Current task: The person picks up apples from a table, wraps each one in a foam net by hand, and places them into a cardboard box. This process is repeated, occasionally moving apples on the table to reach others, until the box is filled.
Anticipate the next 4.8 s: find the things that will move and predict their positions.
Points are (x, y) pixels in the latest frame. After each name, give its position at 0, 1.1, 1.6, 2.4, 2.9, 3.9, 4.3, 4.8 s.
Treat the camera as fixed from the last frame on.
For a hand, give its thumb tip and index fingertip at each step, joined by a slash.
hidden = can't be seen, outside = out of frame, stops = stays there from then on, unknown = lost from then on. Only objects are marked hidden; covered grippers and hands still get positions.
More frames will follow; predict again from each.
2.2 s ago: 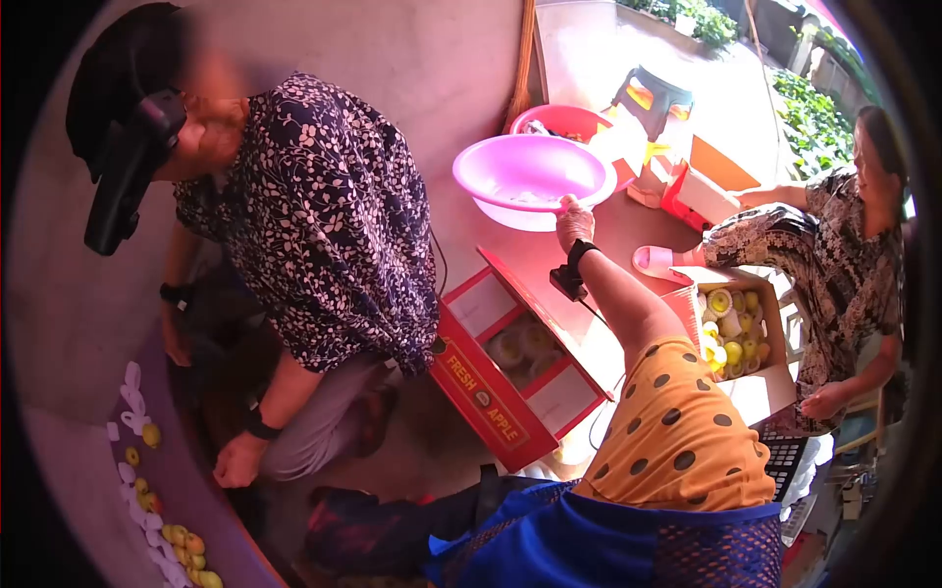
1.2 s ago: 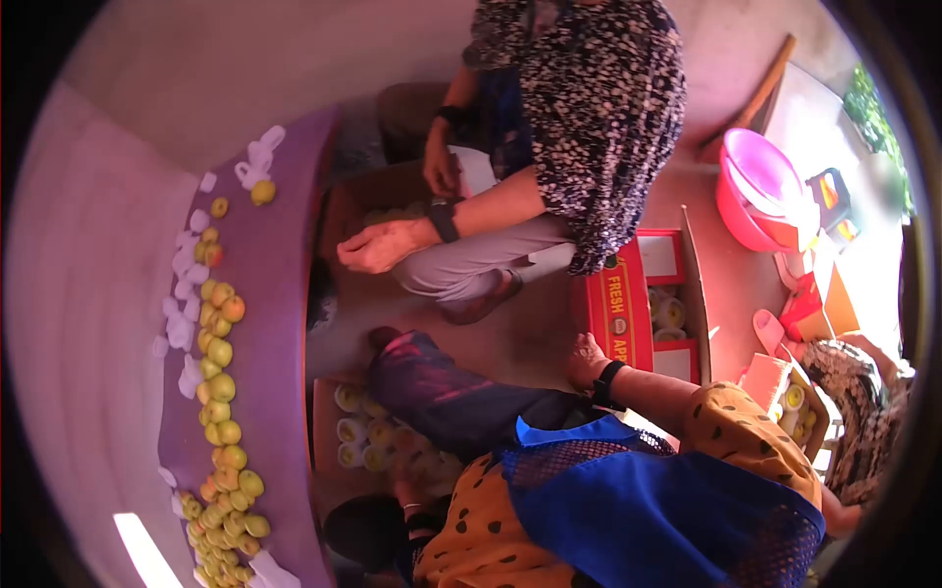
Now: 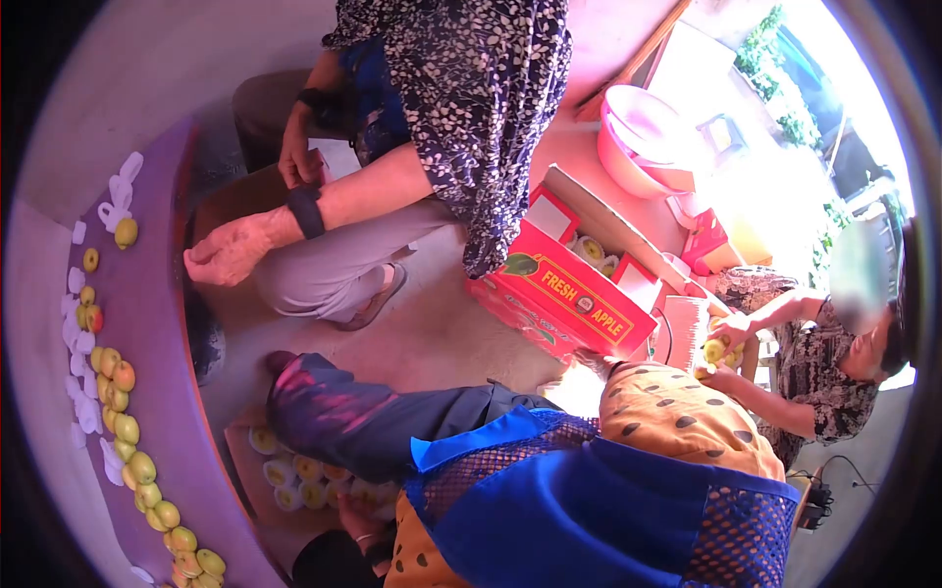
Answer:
red Fresh Apple carton: (577, 279) (592, 268) (592, 265) (569, 280) hidden hidden hidden hidden
white foam net: hidden hidden hidden (392, 516) (366, 534) (341, 564) (309, 529) (269, 475)
left hand: (336, 492)/(351, 490) (343, 488)/(354, 481) (345, 502)/(355, 492) (338, 518)/(350, 521) (316, 543)/(331, 543) outside (320, 586)/(342, 579) outside
right hand: (584, 361)/(586, 353) (506, 301)/(506, 290) (508, 319)/(507, 304) (529, 331)/(534, 312) (368, 337)/(384, 337) (357, 558)/(353, 549) (363, 538)/(357, 529) (290, 503)/(298, 496)

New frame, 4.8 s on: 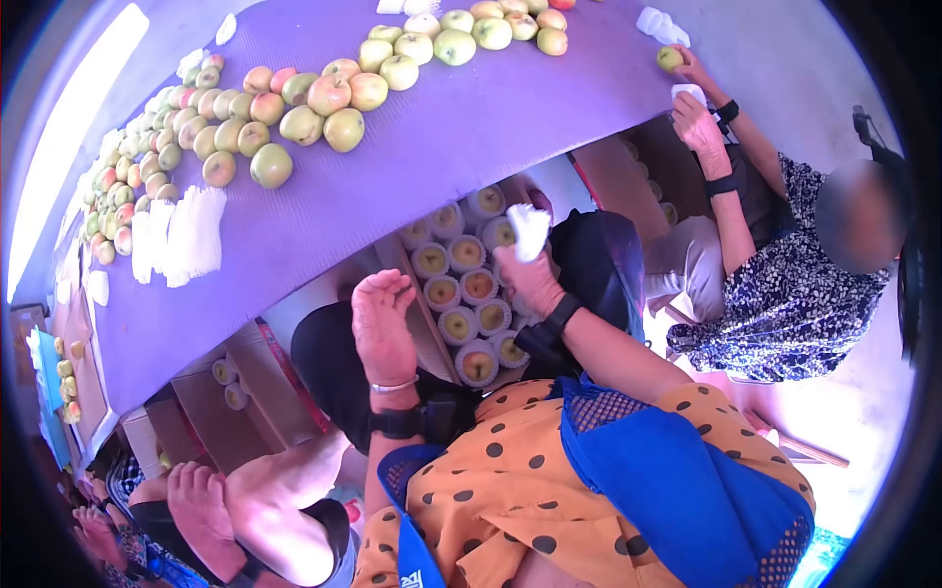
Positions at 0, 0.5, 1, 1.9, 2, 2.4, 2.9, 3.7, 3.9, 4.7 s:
white foam net: (528, 231) (474, 295) (455, 299) (453, 280) (448, 279) (444, 280) (436, 281) (451, 301) (468, 296) (455, 292)
green apple: (271, 166) (271, 166) (271, 166) (265, 169) (279, 165) (286, 163) (440, 234) (467, 283) (474, 264) (466, 290)
left hand: (358, 296)/(384, 283) (446, 287)/(450, 284) (431, 292)/(431, 286) (426, 279)/(426, 273) (422, 278)/(420, 271) (418, 274)/(418, 270) (419, 281)/(415, 280) (449, 288)/(440, 290) (463, 296)/(456, 293) (442, 290)/(440, 288)
right hand: (493, 256)/(496, 263) (474, 306)/(479, 301) (479, 316)/(480, 275) (244, 190)/(218, 173) (257, 186)/(228, 178) (267, 196)/(245, 190) (426, 262)/(400, 230) (488, 284)/(461, 284) (491, 266)/(471, 260) (481, 320)/(462, 274)

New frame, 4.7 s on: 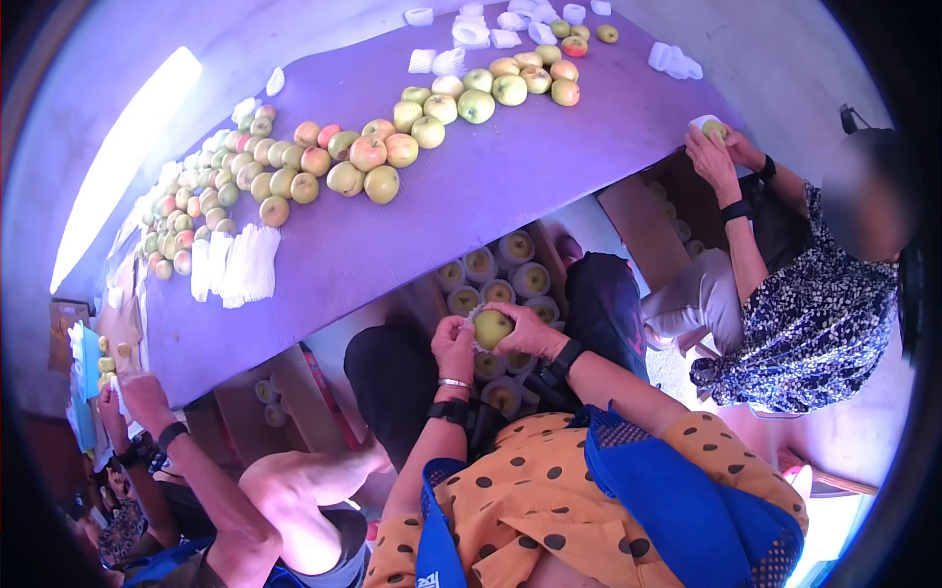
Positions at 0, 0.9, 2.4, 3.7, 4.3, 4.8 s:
white foam net: (478, 326) (481, 312) (478, 318) (499, 323) (489, 309) (476, 310)
green apple: (493, 328) (481, 323) (469, 326) (490, 330) (484, 316) (475, 313)
left hand: (467, 324)/(465, 322) (475, 326)/(465, 312) (470, 325)/(454, 313) (491, 328)/(483, 311) (471, 322)/(474, 306) (458, 319)/(465, 299)
right hand: (500, 351)/(485, 310) (503, 326)/(498, 306) (515, 295)/(522, 284) (507, 307)/(504, 296) (491, 333)/(486, 325) (507, 331)/(509, 322)

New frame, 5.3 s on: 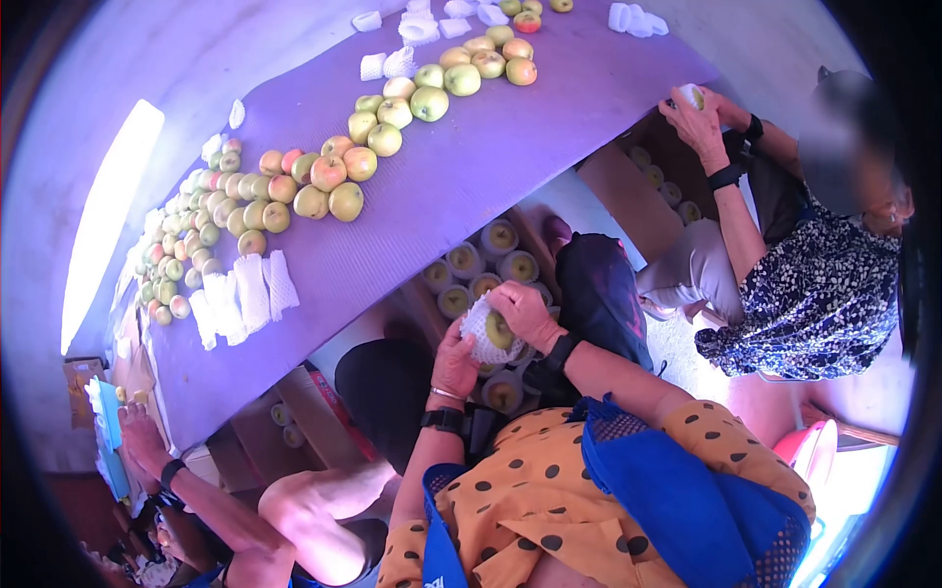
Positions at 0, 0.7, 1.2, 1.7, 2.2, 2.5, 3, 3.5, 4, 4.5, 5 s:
white foam net: (492, 329) (473, 323) (480, 355) (514, 295) (500, 328) (487, 354) stops
green apple: (497, 329) (472, 320) (483, 355) (517, 296) (501, 328) (488, 354) stops
left hand: (469, 335)/(470, 312) (439, 325)/(459, 306) (454, 331)/(477, 328) (430, 329)/(455, 332) (419, 334)/(437, 336) (418, 339)/(434, 341) (416, 343)/(430, 344) (418, 342)/(432, 343) (421, 342)/(436, 344) (433, 328)/(446, 331) (431, 336)/(439, 336)
right hand: (495, 299)/(491, 291) (496, 299)/(489, 305) (492, 345)/(475, 315) (533, 291)/(508, 268) (502, 325)/(495, 305) (487, 352)/(483, 332) (476, 365)/(472, 345) (480, 368)/(489, 352) (473, 358)/(487, 338) (375, 340)/(383, 327) (308, 333)/(292, 324)

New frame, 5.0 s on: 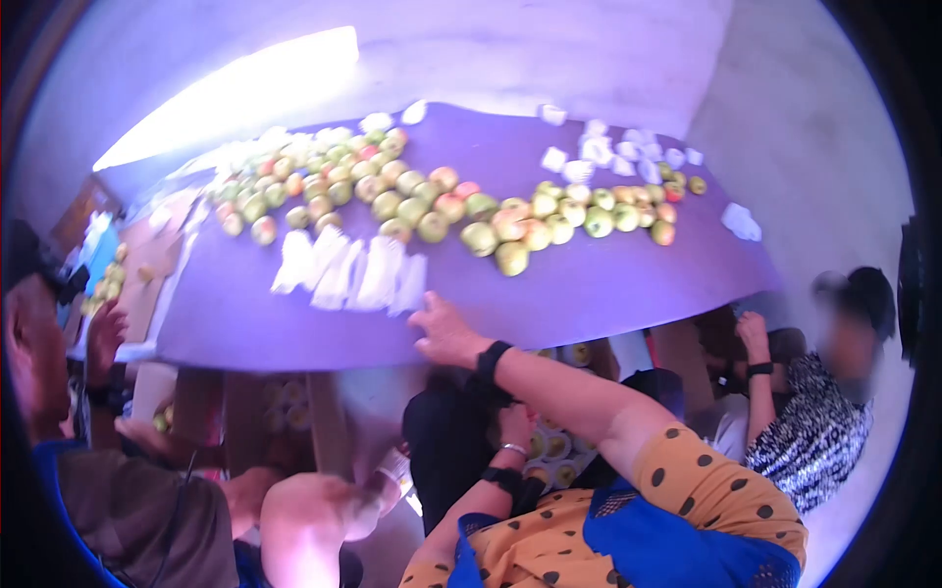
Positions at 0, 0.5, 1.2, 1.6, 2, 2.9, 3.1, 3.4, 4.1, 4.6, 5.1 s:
white foam net: (578, 171) (578, 171) (577, 171) (575, 172) (591, 216) (548, 417) (548, 415) (549, 413) (563, 414) (565, 407) (532, 415)
left hand: (527, 400)/(532, 403) (533, 397)/(539, 401) (543, 400)/(543, 403) (549, 401)/(549, 402) (546, 384)/(553, 389) (542, 421)/(537, 418) (543, 419)/(536, 411) (552, 421)/(548, 407) (556, 421)/(551, 413) (545, 398)/(553, 416) (544, 411)/(541, 399)
right hand: (426, 340)/(413, 324) (516, 242)/(513, 241) (581, 155)/(583, 156) (579, 167)/(579, 167) (641, 224)/(617, 224) (563, 426)/(567, 420) (567, 417)/(571, 413) (569, 412)/(565, 408) (580, 404)/(582, 398) (593, 395)/(588, 387) (574, 421)/(565, 413)

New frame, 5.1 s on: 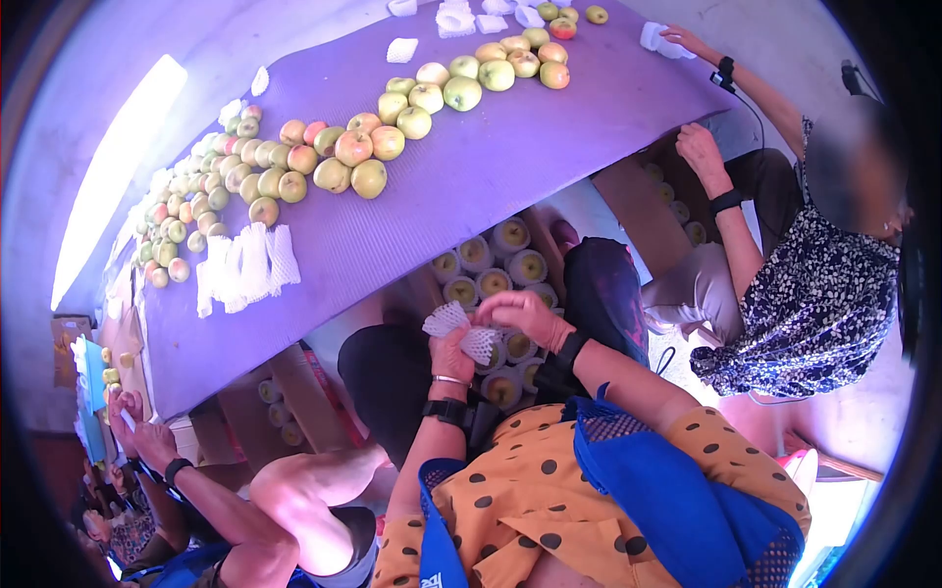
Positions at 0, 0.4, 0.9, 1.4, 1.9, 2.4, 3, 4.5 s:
white foam net: (461, 331) (470, 328) (474, 332) hidden hidden hidden (476, 325) (465, 312)
yellow-green apple: (369, 178) (369, 178) (369, 178) (369, 178) (369, 178) (369, 178) (369, 178) (390, 200)
left hand: (467, 325)/(464, 310) (475, 323)/(466, 306) (477, 318)/(471, 310) (470, 309)/(477, 330) (554, 348)/(539, 363) (490, 320)/(492, 339) (455, 322)/(455, 310) (447, 306)/(448, 308)
right hand: (496, 332)/(482, 326) (488, 355)/(484, 338) (485, 366)/(479, 356) (477, 349)/(483, 344) (476, 342)/(496, 340) (476, 338)/(482, 336) (484, 329)/(488, 328) (388, 213)/(379, 185)

